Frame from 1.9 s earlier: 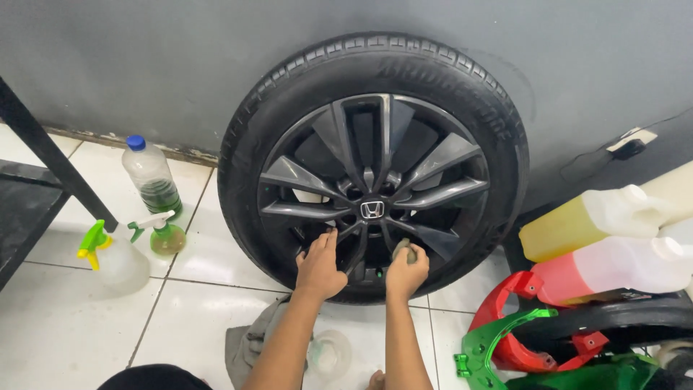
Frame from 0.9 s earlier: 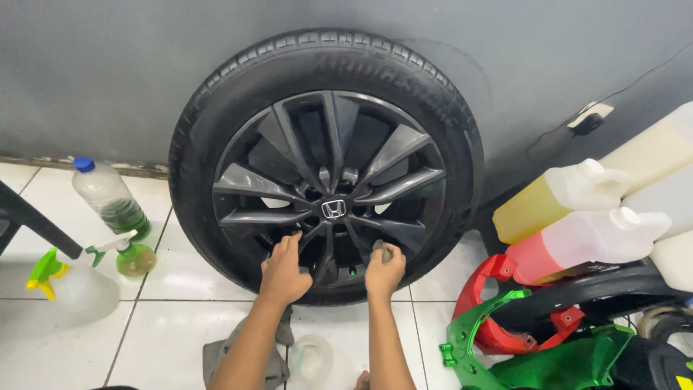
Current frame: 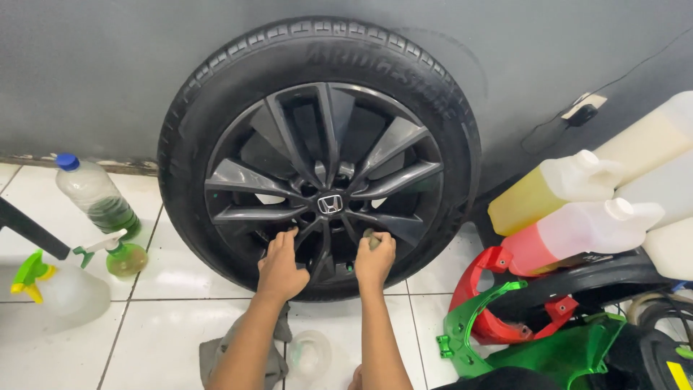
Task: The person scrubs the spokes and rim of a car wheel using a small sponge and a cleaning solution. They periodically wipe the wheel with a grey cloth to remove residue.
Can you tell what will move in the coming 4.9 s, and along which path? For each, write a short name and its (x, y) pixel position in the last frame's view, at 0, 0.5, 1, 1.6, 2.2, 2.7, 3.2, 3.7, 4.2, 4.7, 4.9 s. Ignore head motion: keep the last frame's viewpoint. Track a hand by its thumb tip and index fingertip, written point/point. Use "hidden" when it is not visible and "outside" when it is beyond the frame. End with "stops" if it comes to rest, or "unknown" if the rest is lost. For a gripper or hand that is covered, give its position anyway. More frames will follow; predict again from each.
small grey-green sponge: (371, 238) (363, 239) (360, 235) (374, 244) (364, 240) (365, 248) (375, 254) (381, 261) (382, 257) (371, 253) (355, 241)
right hand: (368, 241)/(372, 237) (359, 241)/(362, 236) (356, 235)/(358, 228) (370, 242)/(373, 240) (362, 240)/(363, 234) (361, 247)/(364, 241) (366, 257)/(374, 251) (372, 261)/(383, 259) (373, 255)/(384, 256) (367, 251)/(373, 252) (354, 238)/(358, 238)

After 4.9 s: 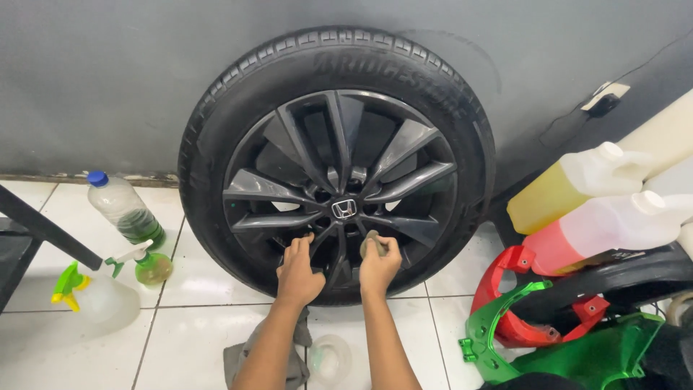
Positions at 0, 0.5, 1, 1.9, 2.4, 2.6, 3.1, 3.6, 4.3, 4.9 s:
small grey-green sponge: (371, 244) (379, 246) (387, 253) (401, 258) (407, 258) (389, 250) (366, 234) (385, 235) (419, 221) (424, 220)
left hand: (315, 276)/(313, 238) (315, 277)/(314, 237) (316, 277)/(314, 237) (316, 278)/(314, 237) (314, 278)/(313, 237) (314, 278)/(314, 238) (316, 276)/(313, 237) (316, 278)/(313, 238) (349, 290)/(339, 245) (348, 286)/(338, 245)
right hand: (370, 241)/(374, 241) (377, 242)/(383, 241) (382, 249)/(387, 248) (396, 259)/(398, 254) (401, 260)/(405, 254) (386, 248)/(388, 242) (362, 230)/(363, 226) (380, 233)/(381, 228) (416, 223)/(415, 216) (420, 220)/(419, 215)

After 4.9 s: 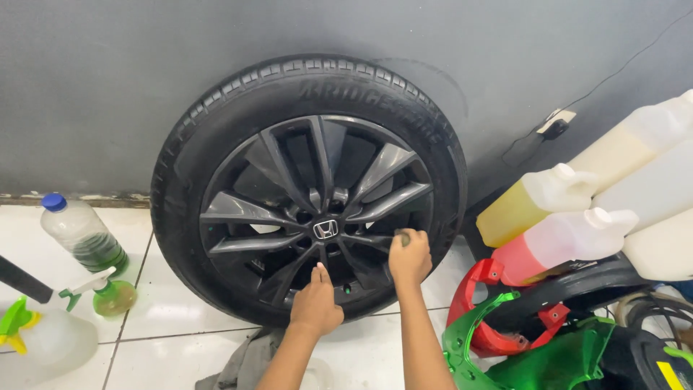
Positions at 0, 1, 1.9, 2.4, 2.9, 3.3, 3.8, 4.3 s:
small grey-green sponge: (403, 237) (376, 267) (368, 289) (397, 269) (393, 264) (394, 271) (389, 265) (413, 263)
right hand: (398, 238)/(397, 233) (374, 265)/(372, 263) (372, 285)/(369, 288) (394, 268)/(397, 263) (390, 271)/(389, 265) (396, 279)/(395, 271) (386, 270)/(384, 268) (416, 260)/(420, 259)

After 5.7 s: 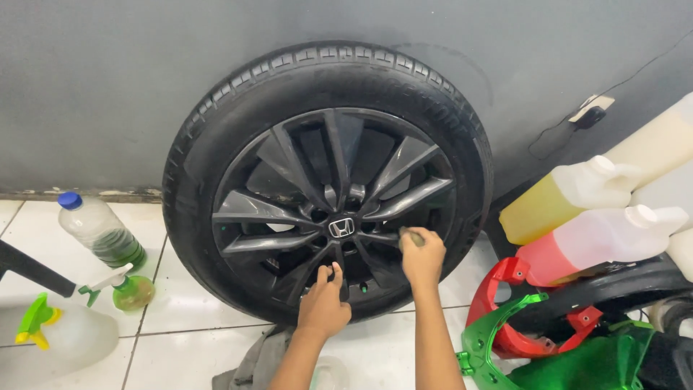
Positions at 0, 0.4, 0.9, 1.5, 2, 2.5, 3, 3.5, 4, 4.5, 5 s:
small grey-green sponge: (413, 237) (403, 236) (412, 239) (399, 241) (414, 247) (418, 257) (418, 258) (412, 258) (395, 245) (385, 240) (431, 246)
right hand: (404, 231)/(404, 230) (398, 235)/(397, 230) (411, 238)/(411, 232) (397, 239)/(393, 232) (413, 245)/(411, 236) (420, 252)/(419, 252) (422, 256)/(420, 257) (414, 255)/(412, 254) (392, 243)/(391, 239) (383, 236)/(380, 232) (431, 244)/(430, 242)

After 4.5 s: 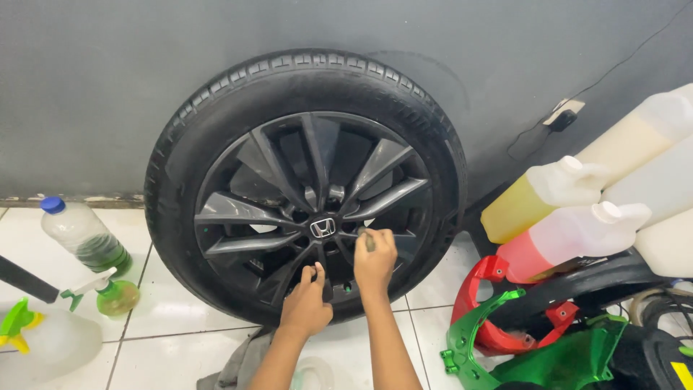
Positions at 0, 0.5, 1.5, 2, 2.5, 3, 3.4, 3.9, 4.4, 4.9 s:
small grey-green sponge: (367, 238) (413, 244) (419, 220) (418, 223) (421, 211) (419, 219) (428, 203) (416, 205) (423, 190) (409, 190)
right hand: (365, 235)/(362, 231) (412, 242)/(412, 240) (425, 226)/(420, 224) (426, 231)/(422, 237) (421, 215)/(420, 215) (421, 228)/(421, 232) (429, 209)/(429, 208) (413, 201)/(418, 207) (419, 187)/(415, 184) (405, 190)/(406, 186)

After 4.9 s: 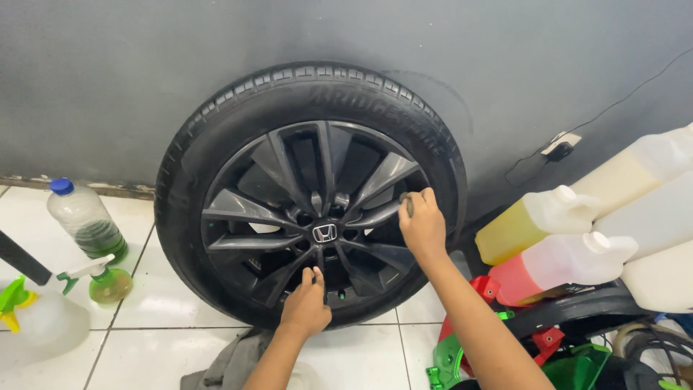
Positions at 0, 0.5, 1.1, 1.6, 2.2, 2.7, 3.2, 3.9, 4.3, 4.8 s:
small grey-green sponge: (407, 204) (384, 208) (410, 206) (386, 211) (354, 223) (388, 221) (409, 219) (420, 224) (411, 223) (395, 231)
right hand: (404, 203)/(405, 200) (381, 209)/(388, 215) (407, 206)/(405, 200) (390, 213)/(396, 223) (355, 229)/(355, 226) (385, 226)/(387, 225) (411, 220)/(410, 223) (419, 224)/(418, 225) (410, 221)/(411, 225) (395, 226)/(397, 230)

